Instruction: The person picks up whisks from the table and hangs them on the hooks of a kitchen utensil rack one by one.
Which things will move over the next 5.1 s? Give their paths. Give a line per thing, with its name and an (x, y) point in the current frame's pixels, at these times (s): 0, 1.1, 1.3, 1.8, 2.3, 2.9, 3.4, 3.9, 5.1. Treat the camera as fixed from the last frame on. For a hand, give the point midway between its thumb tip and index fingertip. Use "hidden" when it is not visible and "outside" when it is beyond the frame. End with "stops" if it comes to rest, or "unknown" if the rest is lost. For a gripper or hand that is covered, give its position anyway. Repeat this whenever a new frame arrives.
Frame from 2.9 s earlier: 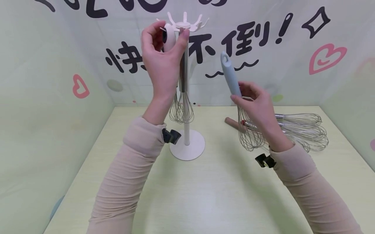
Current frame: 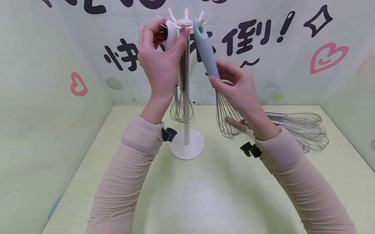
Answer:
white utensil rack: (187, 86) (187, 86) (187, 86) (187, 87) (188, 87) (187, 86) (187, 86) (189, 87) (195, 86)
blue-handled whisk: (216, 81) (204, 82) (204, 82) (200, 80) stops
right hand: (205, 70) (197, 78) (198, 79) (202, 82) (212, 87) (225, 95) (236, 103) (243, 111) (246, 123)

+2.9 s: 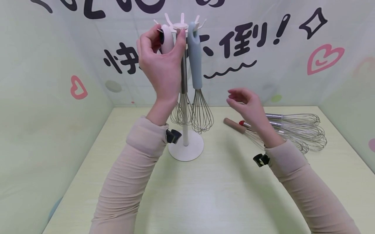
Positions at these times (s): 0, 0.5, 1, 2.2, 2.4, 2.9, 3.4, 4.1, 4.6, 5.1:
white utensil rack: (185, 88) (184, 88) (186, 89) (192, 88) stops
left hand: (168, 30) (166, 30) (168, 29) (171, 27) (170, 27) (169, 28) (182, 30) (184, 28) stops
right hand: (222, 96) (234, 104) (241, 112) (244, 124) (243, 126) (241, 129) (240, 131) (239, 132) (237, 132) (236, 132)

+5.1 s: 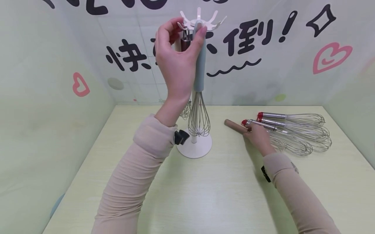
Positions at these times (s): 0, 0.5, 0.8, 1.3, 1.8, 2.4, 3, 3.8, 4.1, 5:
wooden-handled whisk: (250, 133) (249, 132) (250, 129) (250, 124) (247, 118) (242, 106) (236, 97) (234, 86) (230, 81) (223, 75)
left hand: (189, 26) (189, 25) (189, 25) (189, 23) (180, 22) (178, 22) (176, 22) (177, 25) stops
right hand: (239, 132) (238, 131) (239, 127) (240, 121) (238, 114) (233, 100) (227, 93) (225, 82) (223, 77) (215, 71)

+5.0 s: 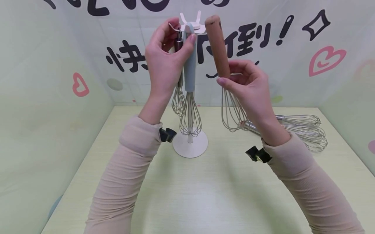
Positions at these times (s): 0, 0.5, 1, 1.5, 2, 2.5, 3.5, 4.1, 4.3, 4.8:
wooden-handled whisk: (224, 76) (222, 76) (222, 76) (221, 76) (218, 76) (216, 77) (213, 79) (212, 79) stops
right hand: (216, 73) (213, 71) (213, 70) (211, 70) (208, 70) (207, 71) (206, 73) (205, 74) (206, 74) (218, 77)

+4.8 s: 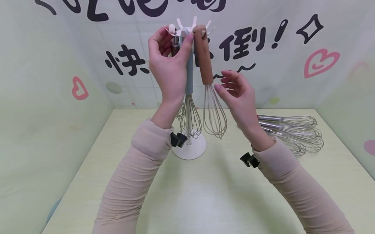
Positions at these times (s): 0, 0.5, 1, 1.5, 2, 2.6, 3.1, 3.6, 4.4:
left hand: (174, 32) (173, 32) (173, 32) (169, 31) (166, 31) (162, 29) (161, 30) (158, 31) (175, 35)
right hand: (214, 79) (226, 85) (239, 92) (247, 103) (249, 117) (251, 124) (251, 128) (252, 130) (251, 132)

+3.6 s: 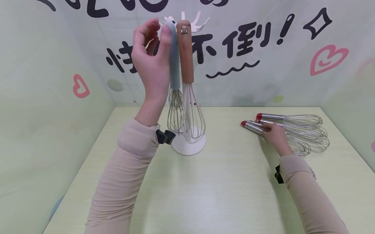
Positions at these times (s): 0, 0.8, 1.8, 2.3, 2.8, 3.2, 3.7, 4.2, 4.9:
red-capped steel whisk: (273, 136) (273, 138) (272, 138) (267, 133) (260, 127) (253, 121) (246, 111) (238, 100) (228, 86)
left hand: (158, 27) (176, 31) (175, 31) (175, 31) (174, 27) (173, 27) (166, 27) (162, 28) (164, 32)
right hand: (255, 129) (255, 131) (255, 132) (250, 126) (245, 119) (241, 113) (235, 103) (229, 92) (220, 78)

